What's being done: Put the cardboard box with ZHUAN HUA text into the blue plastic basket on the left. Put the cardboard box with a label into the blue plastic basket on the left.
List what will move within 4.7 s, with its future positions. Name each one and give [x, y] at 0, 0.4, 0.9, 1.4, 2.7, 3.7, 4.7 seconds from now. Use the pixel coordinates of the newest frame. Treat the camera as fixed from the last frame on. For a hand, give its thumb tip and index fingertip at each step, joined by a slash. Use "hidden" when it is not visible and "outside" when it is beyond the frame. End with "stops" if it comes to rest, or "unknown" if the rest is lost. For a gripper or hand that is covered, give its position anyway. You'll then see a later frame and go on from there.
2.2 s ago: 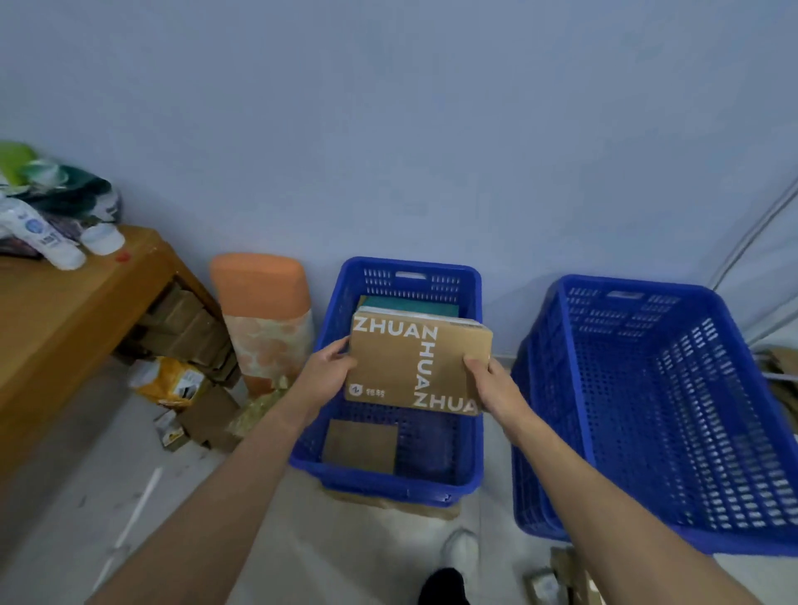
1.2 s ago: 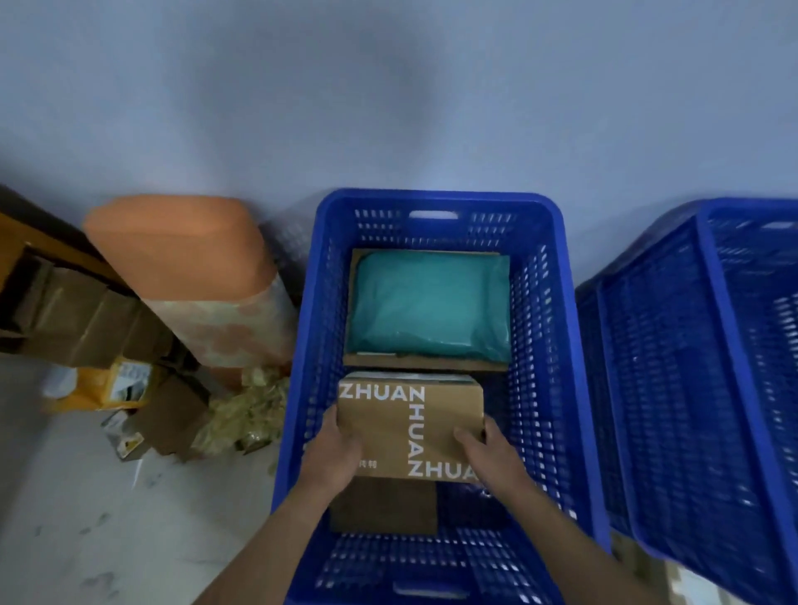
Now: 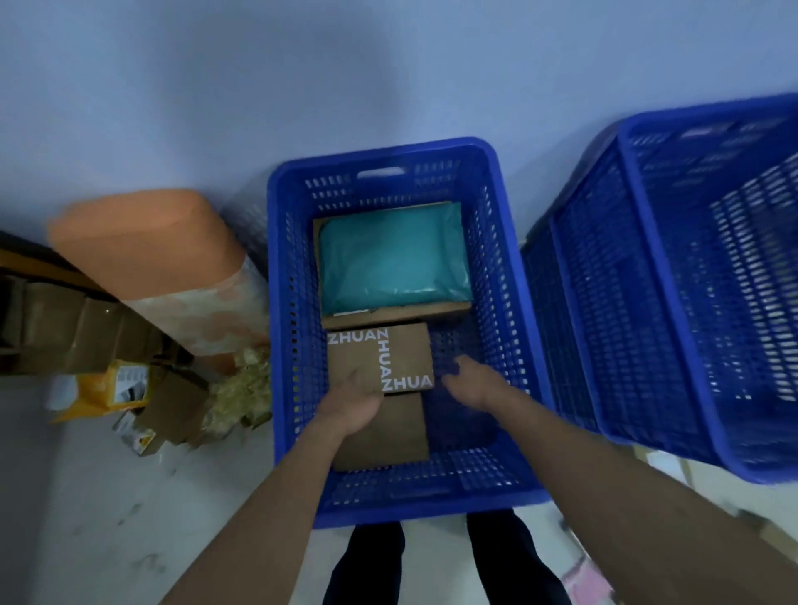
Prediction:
flat cardboard box with white label: hidden hidden [631, 453] [631, 453] [631, 453] [634, 467] outside
left hand: [383, 390]/[363, 365] [434, 411]/[407, 383] [603, 539]/[607, 576] outside outside [662, 461]/[658, 444] outside
right hand: [439, 375]/[459, 358] [539, 400]/[545, 416] outside outside outside [677, 519]/[683, 516] outside

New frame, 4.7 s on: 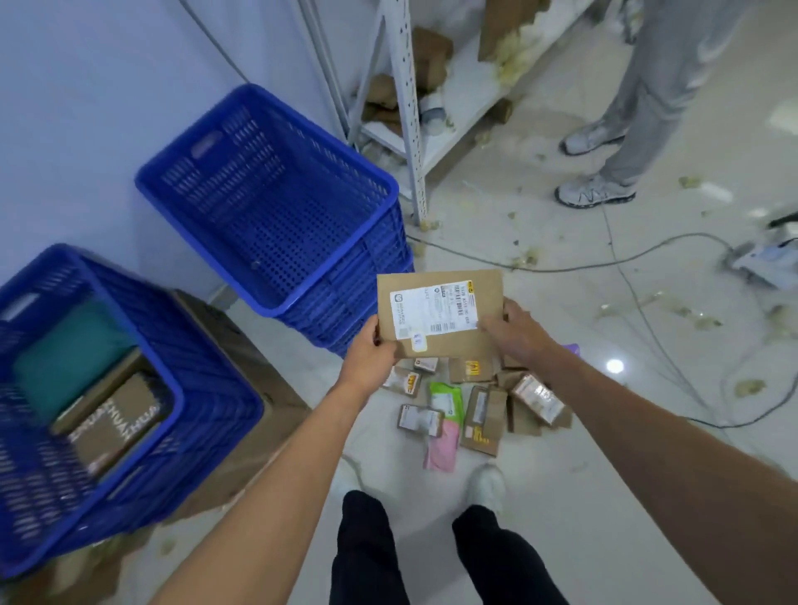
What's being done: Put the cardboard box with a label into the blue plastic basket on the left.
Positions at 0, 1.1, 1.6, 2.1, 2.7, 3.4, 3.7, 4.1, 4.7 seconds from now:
flat cardboard box with white label: [440, 313] [38, 453] [12, 446] [111, 414] [139, 410] [167, 393] [194, 400] [200, 406] [157, 403]
left hand: [397, 343]/[402, 316] outside outside [9, 433]/[21, 427] [49, 422]/[65, 407] [120, 381]/[128, 363] [163, 396]/[160, 372] [174, 410]/[171, 378] [139, 418]/[142, 392]
right hand: [478, 318]/[487, 301] outside/[29, 416] outside/[6, 401] [76, 411]/[125, 397] [110, 420]/[155, 412] [132, 415]/[142, 416] [162, 413]/[163, 414] [178, 391]/[170, 401] [139, 385]/[137, 396]

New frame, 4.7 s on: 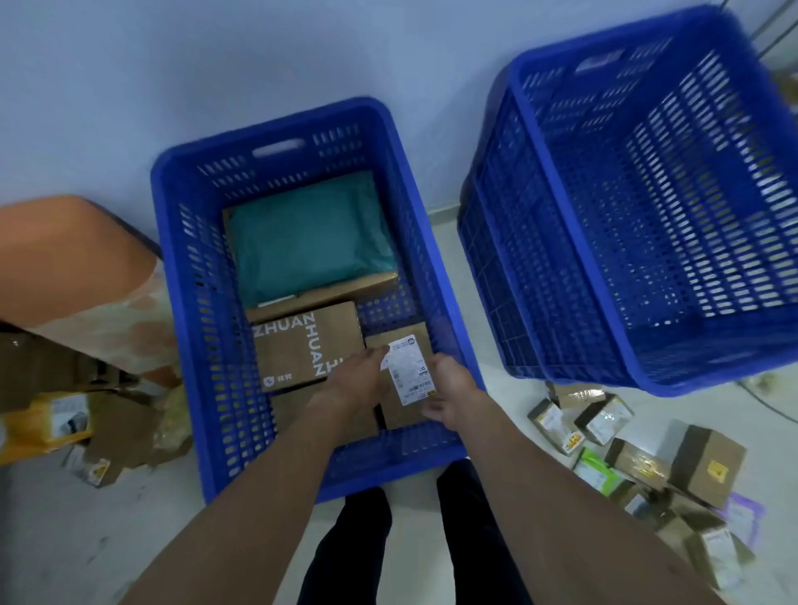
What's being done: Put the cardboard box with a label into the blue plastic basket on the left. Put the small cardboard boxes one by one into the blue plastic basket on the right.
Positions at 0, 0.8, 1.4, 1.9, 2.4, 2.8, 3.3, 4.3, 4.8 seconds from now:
small brown box with label and yellow mark: [653, 524] [653, 524] [653, 524] [653, 524] [653, 524] [653, 524] [643, 517] outside outside
left hand: [385, 383]/[387, 345] [478, 478]/[477, 447] outside outside outside [669, 561]/[670, 562] [593, 497]/[599, 497] outside outside
right hand: [430, 363]/[414, 369] [581, 481]/[574, 479] outside outside outside [713, 601]/[718, 594] [644, 518]/[660, 525] outside outside

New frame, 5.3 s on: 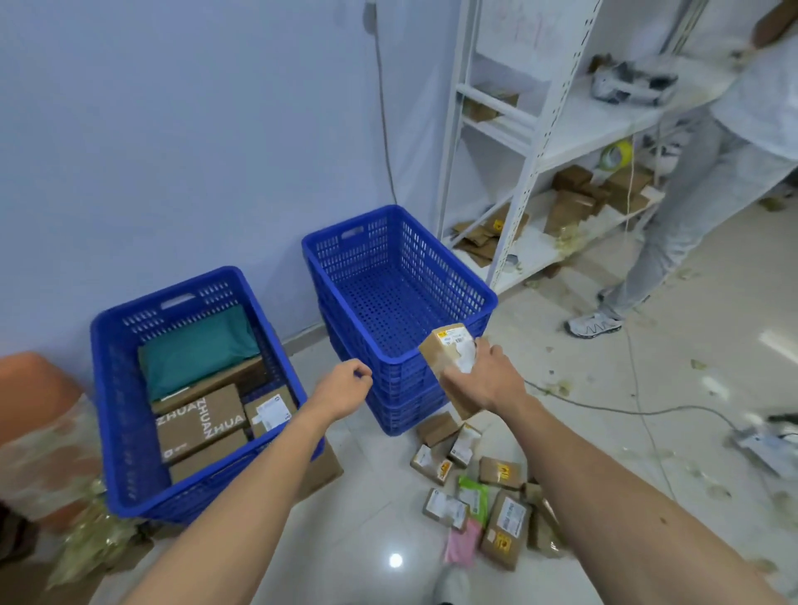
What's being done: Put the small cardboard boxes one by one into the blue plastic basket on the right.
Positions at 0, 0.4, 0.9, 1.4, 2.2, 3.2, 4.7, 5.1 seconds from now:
small brown box with label and yellow mark: [451, 362] [440, 318] [417, 298] [397, 342] [397, 376] hidden hidden hidden
small flat box with white label: [446, 509] [446, 509] [446, 509] [446, 509] [446, 509] [446, 509] [442, 505] [483, 486]
left hand: [366, 376]/[373, 378] [374, 337]/[380, 337] [379, 302]/[384, 303] [376, 303]/[377, 306] [380, 305]/[374, 310] [446, 325]/[448, 329] [422, 476]/[422, 476] [445, 454]/[447, 455]
right hand: [441, 368]/[473, 346] [435, 335]/[460, 302] [422, 314]/[425, 277] [400, 342]/[404, 326] [402, 367]/[401, 356] [509, 384]/[514, 374] [447, 516]/[447, 486] [475, 500]/[483, 460]

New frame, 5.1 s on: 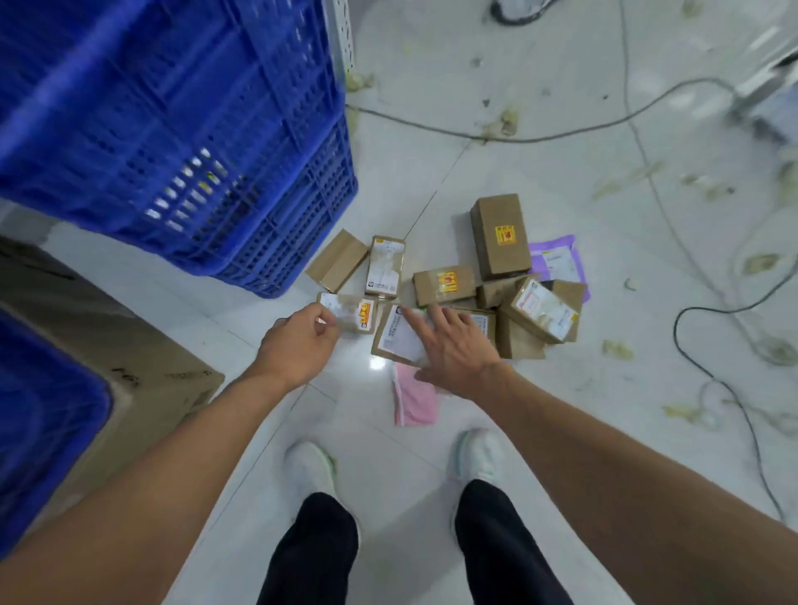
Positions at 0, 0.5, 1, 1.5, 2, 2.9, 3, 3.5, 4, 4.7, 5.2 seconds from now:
small flat box with white label: [418, 339] hidden hidden hidden hidden [117, 152] [134, 181] [120, 166] [131, 155] stops
right hand: [410, 372]/[405, 299] [505, 489]/[470, 40] unknown

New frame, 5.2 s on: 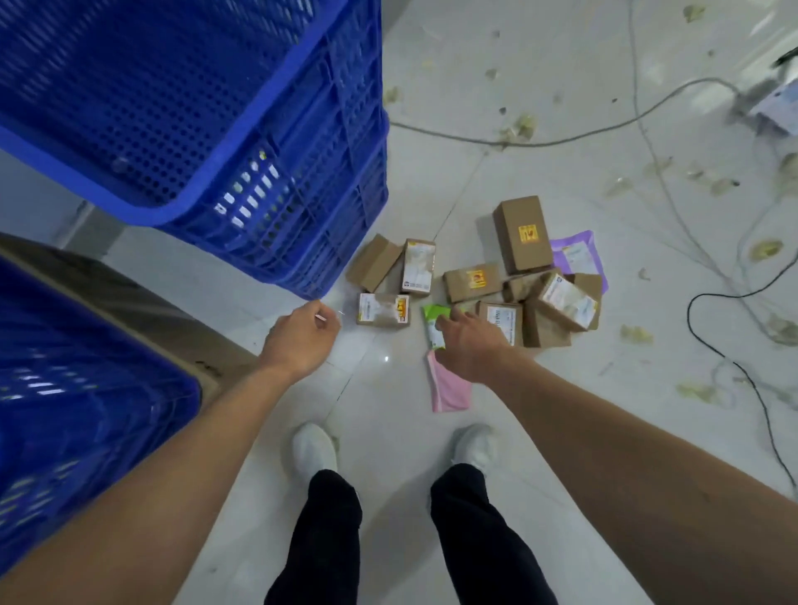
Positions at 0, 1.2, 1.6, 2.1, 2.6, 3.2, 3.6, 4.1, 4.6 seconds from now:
small box with label and fragile sticker: [383, 309] [405, 310] [382, 240] outside [93, 14] [195, 162] [215, 202] [218, 194] [218, 194]
left hand: [334, 316]/[335, 318] [331, 339]/[339, 341] [215, 320]/[244, 338] outside outside [6, 32]/[19, 75] [6, 32]/[23, 75] [11, 33]/[21, 69] [15, 39]/[23, 81]
right hand: [439, 347]/[439, 323] [415, 338]/[419, 277] [419, 317]/[406, 170] [117, 81]/outside [142, 61]/outside [226, 160]/[188, 129] [238, 185]/[210, 174] [239, 199]/[253, 155] [229, 175]/[253, 135]

